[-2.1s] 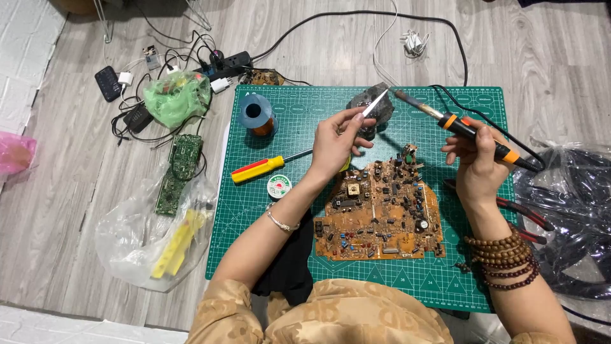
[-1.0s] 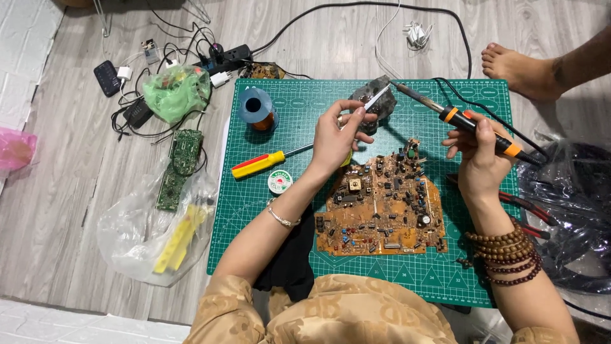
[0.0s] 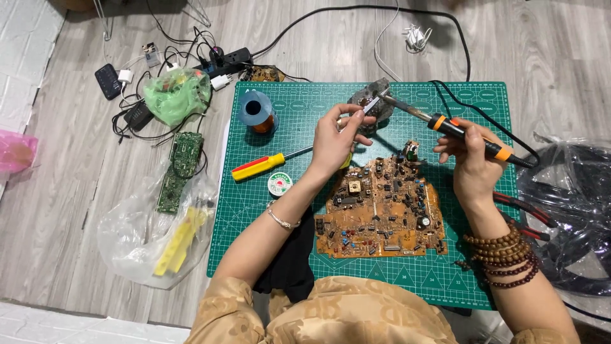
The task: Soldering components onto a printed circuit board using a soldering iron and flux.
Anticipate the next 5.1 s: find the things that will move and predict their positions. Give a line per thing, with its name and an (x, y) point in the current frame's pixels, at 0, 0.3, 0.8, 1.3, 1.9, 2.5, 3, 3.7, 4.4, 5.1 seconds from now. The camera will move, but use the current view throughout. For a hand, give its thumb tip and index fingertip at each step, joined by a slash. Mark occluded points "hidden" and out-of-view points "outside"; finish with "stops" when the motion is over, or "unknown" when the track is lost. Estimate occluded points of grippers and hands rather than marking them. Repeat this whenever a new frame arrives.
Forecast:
black and orange soldering iron: (450, 129) (449, 129) (453, 127) (462, 124) (455, 125) (454, 129) (450, 131) (448, 134) (447, 135) (455, 133)
right hand: (470, 129)/(456, 120) (470, 129)/(455, 122) (475, 127)/(458, 120) (483, 126)/(469, 116) (477, 125)/(461, 116) (474, 129)/(462, 120) (470, 131)/(456, 122) (465, 134)/(452, 127) (463, 136)/(452, 126) (476, 132)/(459, 121)

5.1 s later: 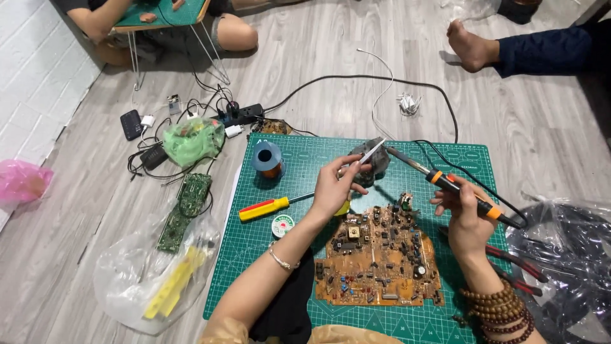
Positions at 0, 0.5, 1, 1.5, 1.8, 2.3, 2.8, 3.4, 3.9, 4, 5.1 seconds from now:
left hand: (357, 162)/(359, 157) (359, 167)/(364, 163) (359, 165)/(365, 162) (359, 165)/(365, 163) (359, 165)/(365, 162) (360, 165)/(366, 162) (360, 165)/(366, 163) (361, 165)/(367, 163) (360, 164)/(367, 162) (361, 165)/(367, 161) (361, 166)/(366, 168)
right hand: (465, 184)/(450, 174) (460, 188)/(447, 176) (460, 189)/(450, 176) (461, 189)/(452, 176) (463, 188)/(452, 176) (467, 188)/(457, 176) (467, 189)/(455, 178) (461, 190)/(449, 179) (459, 195)/(449, 183) (456, 195)/(447, 183) (468, 189)/(457, 176)

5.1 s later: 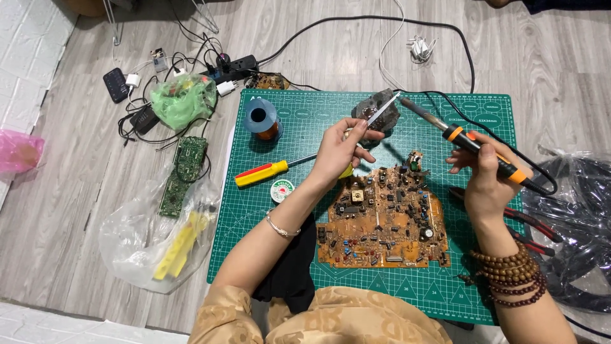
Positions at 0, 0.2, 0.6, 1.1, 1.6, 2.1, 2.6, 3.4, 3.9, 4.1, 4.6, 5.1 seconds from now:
left hand: (364, 125)/(369, 127) (365, 125)/(370, 128) (365, 125)/(370, 129) (366, 124)/(371, 128) (366, 124)/(370, 128) (364, 124)/(370, 129) (365, 125)/(369, 130) (372, 128)/(376, 145) (370, 126)/(376, 141) stops
right hand: (485, 147)/(473, 132) (481, 148)/(470, 134) (485, 146)/(473, 133) (489, 145)/(475, 134) (485, 147)/(468, 136) (494, 144)/(477, 134) (495, 144)/(478, 134) (499, 143)/(480, 131) (490, 144)/(471, 135) (491, 143)/(476, 132) (484, 147)/(469, 136) (487, 147)/(471, 136)

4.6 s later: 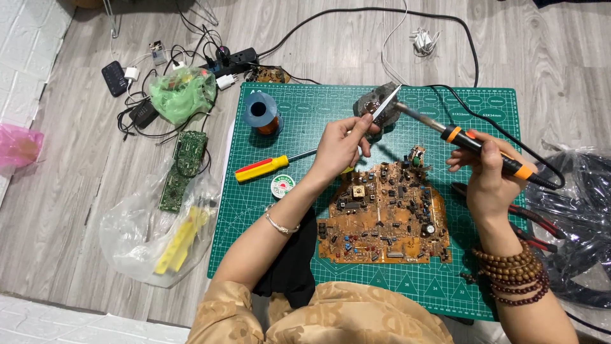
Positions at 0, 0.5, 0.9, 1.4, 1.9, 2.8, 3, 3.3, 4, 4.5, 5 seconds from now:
black and orange soldering iron: (467, 141) (469, 143) (467, 144) (477, 137) (474, 141) (484, 137) (480, 141) (457, 151) (447, 157) stops
metal tweezers: (378, 111) (377, 111) (378, 111) (380, 114) (379, 113) (368, 112) (368, 111) (367, 109) (365, 107) stops
left hand: (370, 119)/(379, 132) (367, 117)/(379, 132) (369, 119)/(379, 133) (372, 121)/(381, 137) (370, 122)/(378, 134) (369, 121)/(371, 110) (368, 121)/(368, 109) (368, 120)/(367, 110) (365, 117)/(364, 106) stops
right hand: (488, 142)/(472, 132) (491, 142)/(474, 132) (487, 145)/(471, 134) (503, 136)/(484, 127) (501, 141)/(481, 131) (509, 142)/(491, 128) (501, 147)/(487, 130) (473, 160)/(462, 139) (458, 167)/(455, 145) stops

